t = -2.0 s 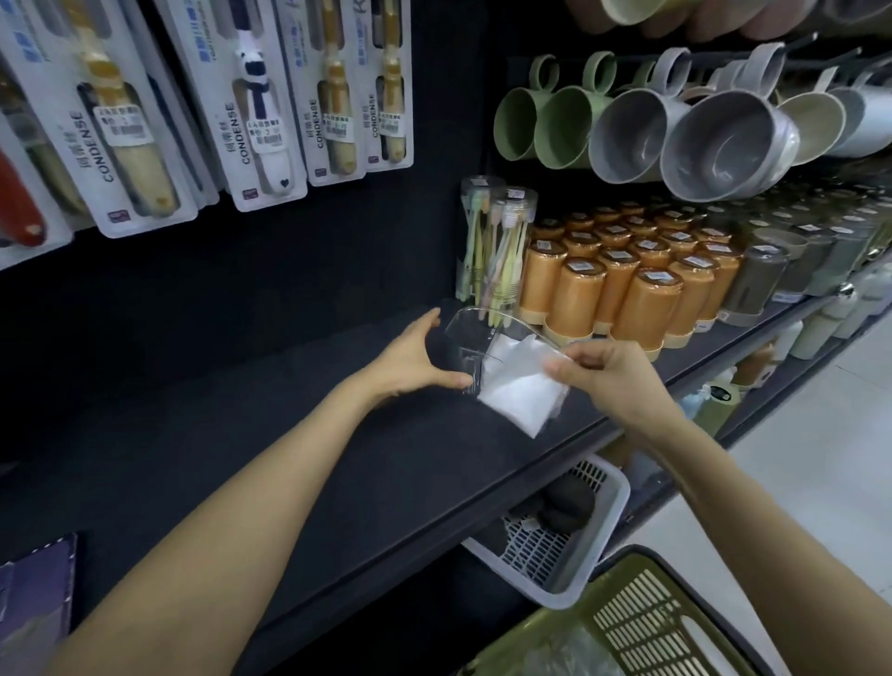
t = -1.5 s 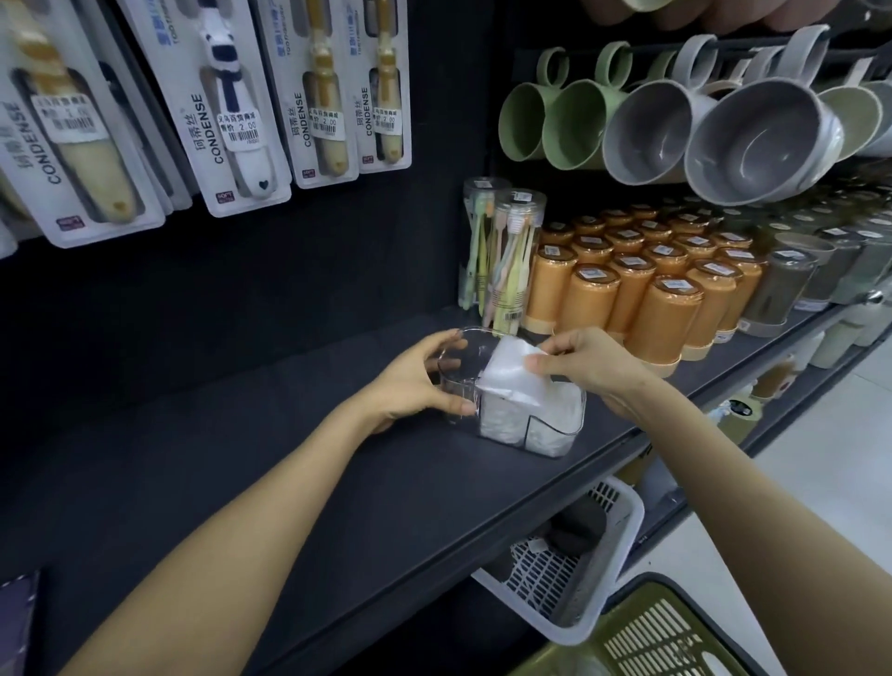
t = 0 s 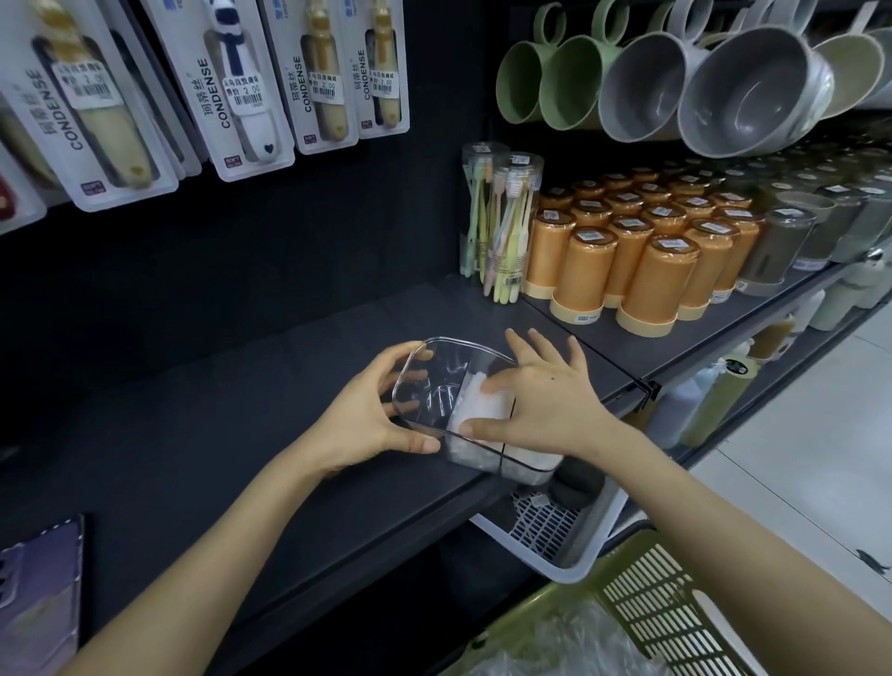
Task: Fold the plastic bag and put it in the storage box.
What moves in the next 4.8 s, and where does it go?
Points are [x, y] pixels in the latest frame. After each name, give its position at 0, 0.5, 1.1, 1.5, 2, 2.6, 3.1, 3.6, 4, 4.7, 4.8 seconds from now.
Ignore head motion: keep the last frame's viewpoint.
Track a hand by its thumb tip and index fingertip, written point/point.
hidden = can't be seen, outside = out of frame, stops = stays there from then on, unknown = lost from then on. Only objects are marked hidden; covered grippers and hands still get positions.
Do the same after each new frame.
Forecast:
clear plastic storage box: [477, 411] [478, 408] [496, 389] stops
small folded white plastic bag: [481, 417] [476, 415] [495, 399] stops
translucent plastic bag with handles: hidden hidden outside outside outside outside outside outside [335, 654] outside outside
left hand: [437, 452]/[430, 349] [434, 441]/[429, 348] [441, 440]/[406, 375] [412, 520]/[385, 464] [408, 511]/[382, 464] outside outside [337, 574]/[372, 585] [268, 528]/[295, 537] [198, 452]/[226, 472] [125, 426]/[157, 395]
right hand: [459, 421]/[476, 382] [473, 403]/[477, 374] [608, 654]/[615, 643] outside outside [567, 664]/outside outside/[645, 599] outside/[558, 572] outside/[426, 620] [437, 533]/[425, 556] [419, 519]/[418, 556]

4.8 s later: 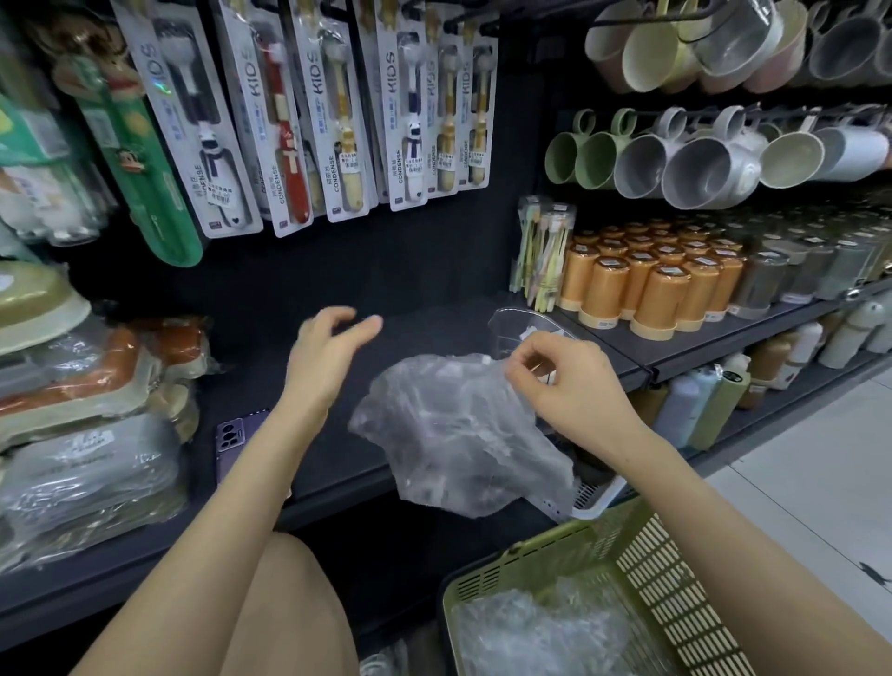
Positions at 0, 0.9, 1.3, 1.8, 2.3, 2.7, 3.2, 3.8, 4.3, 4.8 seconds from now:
translucent plastic bag with handles: [457, 432] [429, 435] [399, 455] [382, 449] [420, 446] [413, 418] [376, 406] [369, 411] [365, 416] [388, 401]
left hand: [382, 308]/[369, 312] [374, 331]/[382, 342] [350, 342]/[370, 359] [322, 344]/[334, 369] [417, 343]/[422, 333] [404, 313]/[412, 314] [315, 309]/[321, 306] [279, 314]/[283, 316] [289, 334]/[296, 337] [317, 339]/[322, 353]
right hand: [506, 362]/[507, 374] [493, 442]/[506, 449] [472, 452]/[471, 396] [485, 418]/[485, 429] [454, 341]/[458, 352] [477, 333]/[469, 339] [452, 435]/[457, 425] [519, 391]/[530, 418] [512, 369]/[511, 366] [493, 338]/[492, 342]

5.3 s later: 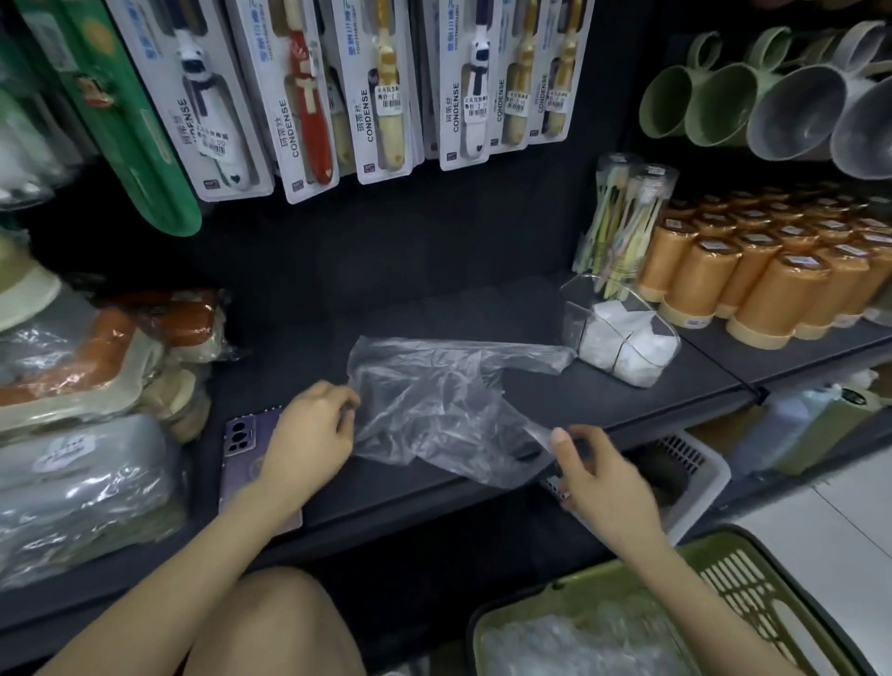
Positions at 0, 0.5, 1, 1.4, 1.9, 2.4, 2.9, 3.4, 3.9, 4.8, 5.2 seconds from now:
translucent plastic bag with handles: [439, 404] [441, 405] [448, 410] [432, 419] [430, 428] [444, 429] [433, 414] [435, 438] [430, 423] stops
left hand: [341, 417]/[353, 409] [310, 477]/[338, 453] [413, 449]/[395, 410] [383, 393]/[360, 367] [395, 371]/[378, 343] [397, 378]/[381, 346] [419, 457]/[417, 398] [348, 416]/[383, 443] [354, 409]/[336, 393] [405, 430]/[370, 385] [423, 440]/[378, 384]
right hand: [553, 431]/[559, 431] [602, 442]/[599, 430] [595, 381]/[613, 367] [437, 444]/[444, 428] [408, 365]/[419, 337] [498, 340]/[496, 325] [474, 495]/[474, 431] [495, 454]/[498, 468] [450, 385]/[454, 399] [451, 377]/[456, 384] [430, 409]/[433, 396]

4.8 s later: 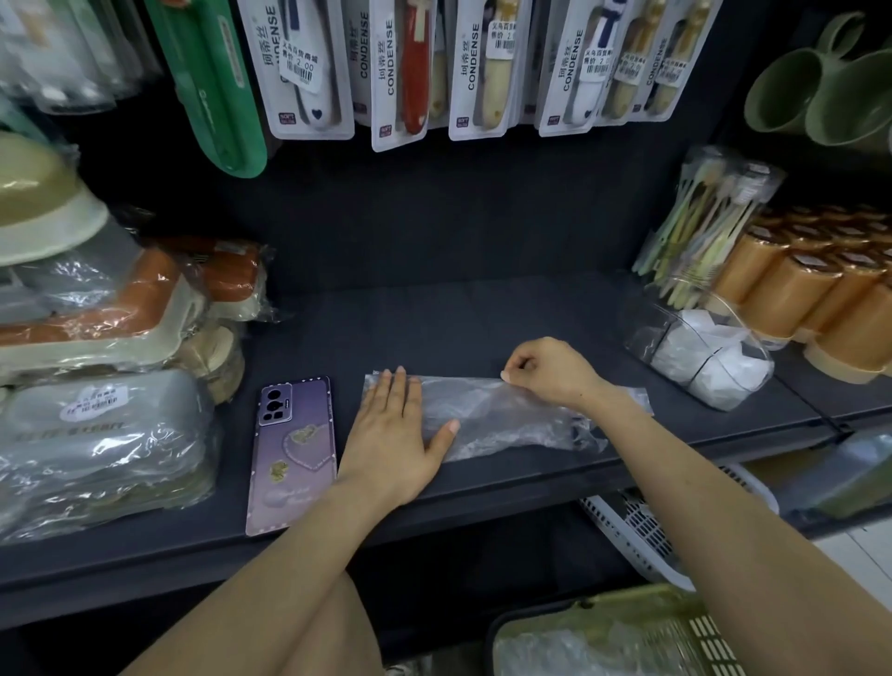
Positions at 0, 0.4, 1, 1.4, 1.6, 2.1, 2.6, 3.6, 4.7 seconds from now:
translucent plastic bag with handles: [485, 415] [480, 415] [483, 414] [503, 424] [498, 422] [528, 439] [512, 434] [523, 439] [544, 442]
left hand: [456, 422]/[414, 367] [474, 436]/[422, 368] [483, 441]/[441, 370] [474, 436]/[438, 369] [478, 436]/[437, 360] [469, 490]/[457, 454] [414, 401]/[415, 426] [453, 417]/[445, 373] [491, 438]/[459, 379]
right hand: [501, 370]/[505, 378] [482, 403]/[481, 388] [470, 415]/[462, 386] [560, 439]/[555, 419] [532, 465]/[533, 468] [584, 446]/[583, 464] [559, 403]/[563, 427] [553, 415]/[565, 426] [632, 419]/[637, 387]

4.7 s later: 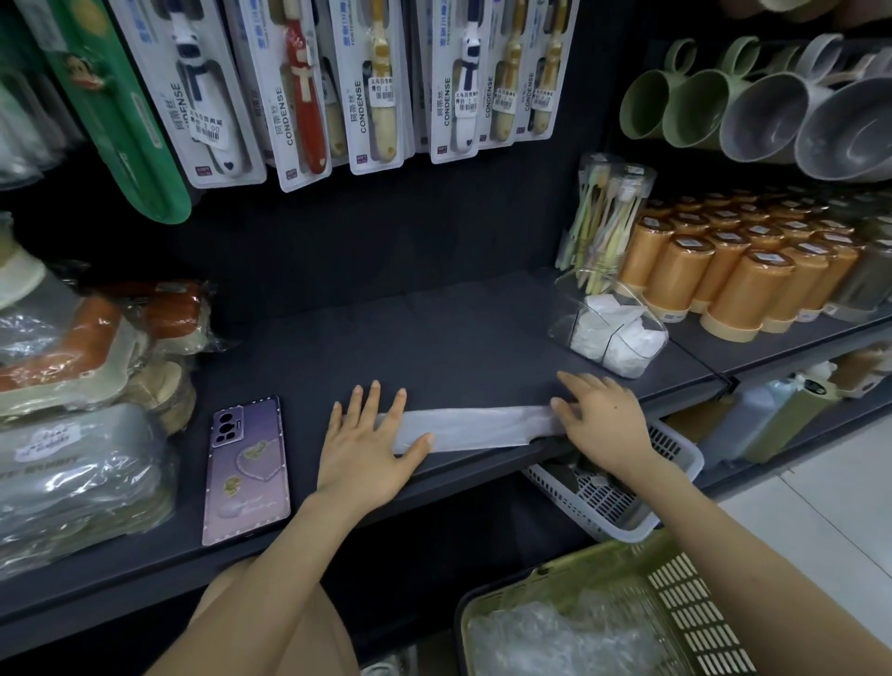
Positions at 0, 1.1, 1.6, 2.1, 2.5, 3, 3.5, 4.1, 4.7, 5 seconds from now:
translucent plastic bag with handles: [481, 426] [456, 399] [439, 415] [441, 421] [446, 424] [447, 416] [446, 416] [436, 412] [500, 431] [507, 425]
left hand: [431, 429]/[400, 381] [459, 399]/[469, 422] [453, 413]/[448, 417] [409, 387]/[396, 375] [438, 398]/[444, 378] [444, 407]/[435, 376] [395, 396]/[396, 364] [392, 382]/[378, 350] [494, 423]/[502, 425] [498, 414]/[512, 412]
right hand: [553, 396]/[557, 368] [547, 352]/[528, 369] [471, 419]/[470, 418] [478, 434]/[474, 427] [472, 421]/[467, 417] [464, 415]/[461, 407] [496, 427]/[490, 397] [495, 410]/[493, 418] [533, 364]/[533, 339] [516, 426]/[513, 418]

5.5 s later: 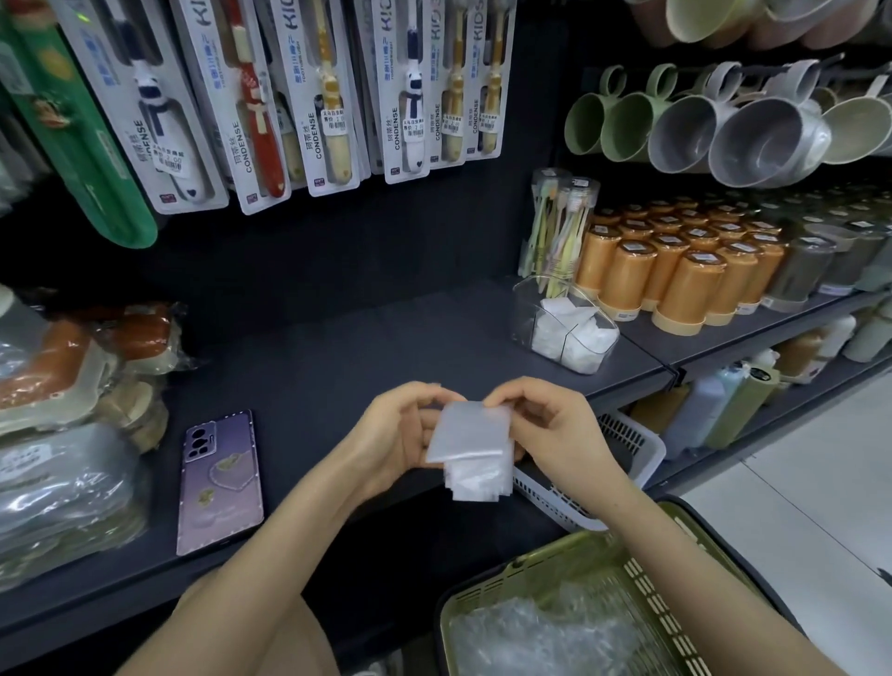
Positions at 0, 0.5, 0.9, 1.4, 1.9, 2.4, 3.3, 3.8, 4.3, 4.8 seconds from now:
clear plastic storage box: [564, 326] [564, 326] [564, 326] [571, 324] [562, 371] [556, 378] [539, 396] [532, 398] [526, 403] [533, 411]
small folded white plastic bag: [556, 329] [556, 329] [556, 329] [559, 331] [556, 383] [556, 408] hidden hidden hidden hidden
translucent plastic bag with handles: [474, 449] [527, 425] [586, 383] [617, 368] [607, 333] [540, 360] [506, 393] [505, 399] [504, 405] [509, 411]
left hand: [452, 390]/[475, 407] [521, 413]/[518, 399] [526, 337]/[510, 301] [553, 321]/[527, 278] [531, 378]/[502, 313] [516, 401]/[505, 318] [509, 433]/[492, 329] [512, 441]/[493, 335] [511, 444]/[495, 332] [514, 451]/[498, 342]
right hand: [502, 419]/[486, 411] [536, 398]/[539, 381] [597, 356]/[598, 360] [626, 341]/[628, 343] [620, 307]/[616, 307] [525, 331]/[524, 330] [491, 375]/[487, 356] [506, 420]/[523, 405] [495, 402]/[497, 372] [500, 400]/[507, 381]

